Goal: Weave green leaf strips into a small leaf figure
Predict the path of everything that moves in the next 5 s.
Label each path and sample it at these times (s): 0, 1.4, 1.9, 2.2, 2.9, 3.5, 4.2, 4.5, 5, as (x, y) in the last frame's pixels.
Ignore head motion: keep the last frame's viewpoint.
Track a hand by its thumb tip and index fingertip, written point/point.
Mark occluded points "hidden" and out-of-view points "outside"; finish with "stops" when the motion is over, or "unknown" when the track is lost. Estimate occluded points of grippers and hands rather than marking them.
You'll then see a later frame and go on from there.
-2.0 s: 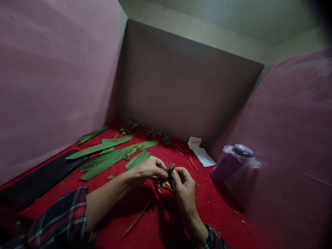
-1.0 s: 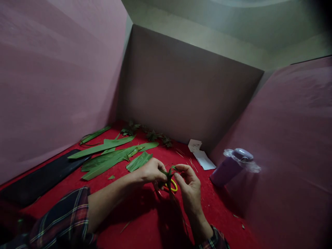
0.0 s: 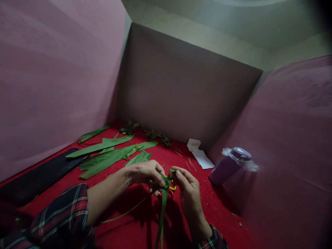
woven green leaf figure: (168, 181) (169, 171) (168, 171) (169, 171) (169, 173) (169, 174) (169, 173) (169, 172) (170, 168)
left hand: (165, 186)/(165, 182) (169, 176)/(169, 175) (168, 175)/(167, 175) (169, 175)/(169, 175) (168, 175)/(166, 174) (168, 179)/(168, 177) (167, 178)/(167, 176) (169, 178)/(167, 176) (171, 172)/(170, 171)
right hand: (177, 171)/(173, 169) (172, 175)/(173, 171) (172, 180)/(169, 178) (172, 176)/(169, 176) (177, 174)/(176, 171) (174, 174)/(171, 175) (173, 174)/(171, 174) (175, 173)/(175, 169) (173, 173)/(171, 174)

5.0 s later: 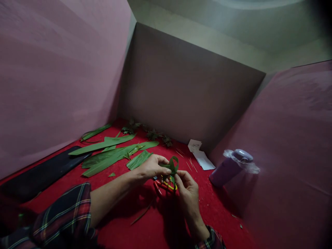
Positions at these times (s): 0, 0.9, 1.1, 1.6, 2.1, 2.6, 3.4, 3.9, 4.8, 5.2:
woven green leaf figure: (172, 167) (169, 167) (170, 167) (171, 171) (172, 173) (171, 174) (168, 173) (168, 175) stops
left hand: (173, 171)/(172, 170) (172, 168)/(165, 165) (172, 167)/(165, 164) (175, 171)/(169, 170) (176, 176)/(173, 172) (175, 177)/(171, 173) (175, 163)/(170, 173) (172, 176)/(169, 178) (174, 177)/(169, 174) (174, 174)/(167, 173)
right hand: (175, 173)/(173, 174) (176, 180)/(178, 187) (179, 183)/(182, 190) (180, 174)/(176, 172) (174, 176)/(177, 183) (173, 177)/(176, 185) (171, 172)/(173, 178) (171, 176)/(172, 183) stops

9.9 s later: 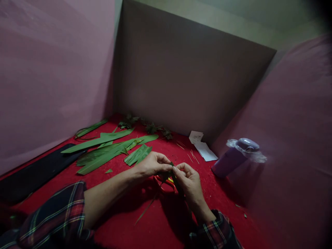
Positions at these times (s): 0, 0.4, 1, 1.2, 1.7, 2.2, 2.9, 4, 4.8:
woven green leaf figure: (171, 169) (173, 168) (178, 168) (178, 169) (175, 166) (173, 167) (178, 170) (188, 190) (186, 184)
left hand: (175, 167)/(171, 167) (175, 169)/(174, 167) (175, 164)/(177, 169) (176, 167)/(178, 170) (177, 169)/(177, 165) (177, 169)/(175, 169) (172, 165)/(177, 168) (182, 186)/(185, 186) (178, 188)/(179, 187)
right hand: (173, 167)/(176, 173) (175, 173)/(175, 172) (181, 178)/(177, 177) (181, 177)/(178, 177) (178, 168)/(180, 171) (176, 169)/(178, 171) (188, 171)/(185, 165) (187, 181)/(188, 184) (194, 183)/(191, 191)

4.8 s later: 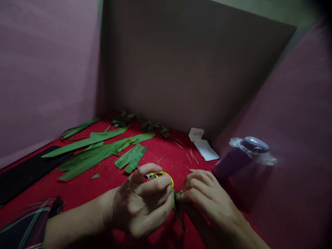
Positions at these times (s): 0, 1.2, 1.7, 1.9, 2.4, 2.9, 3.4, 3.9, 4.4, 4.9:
woven green leaf figure: (177, 199) (181, 195) (179, 193) (178, 190) (174, 180) (176, 187) (177, 198) (177, 200) (178, 202) (177, 209)
left hand: (167, 204)/(168, 201) (164, 206)/(171, 198) (161, 209)/(171, 198) (163, 206)/(170, 196) (166, 189)/(172, 183) (167, 195)/(173, 190) (165, 197)/(174, 196) (161, 196)/(173, 196) (163, 196)/(175, 199) (166, 198)/(174, 200)
right hand: (186, 199)/(182, 209) (187, 206)/(179, 212) (192, 217)/(183, 214) unknown

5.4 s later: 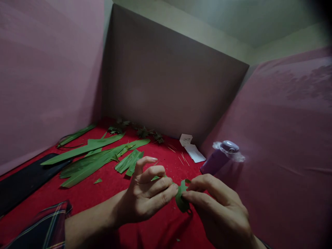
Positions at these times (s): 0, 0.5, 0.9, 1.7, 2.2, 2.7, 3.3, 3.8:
right hand: (191, 194)/(183, 200) (191, 197)/(181, 205) (189, 199)/(183, 208) (196, 207)/(181, 204) (201, 213)/(190, 205) (195, 210)/(181, 205) (190, 205)/(177, 200) (185, 205)/(173, 201)

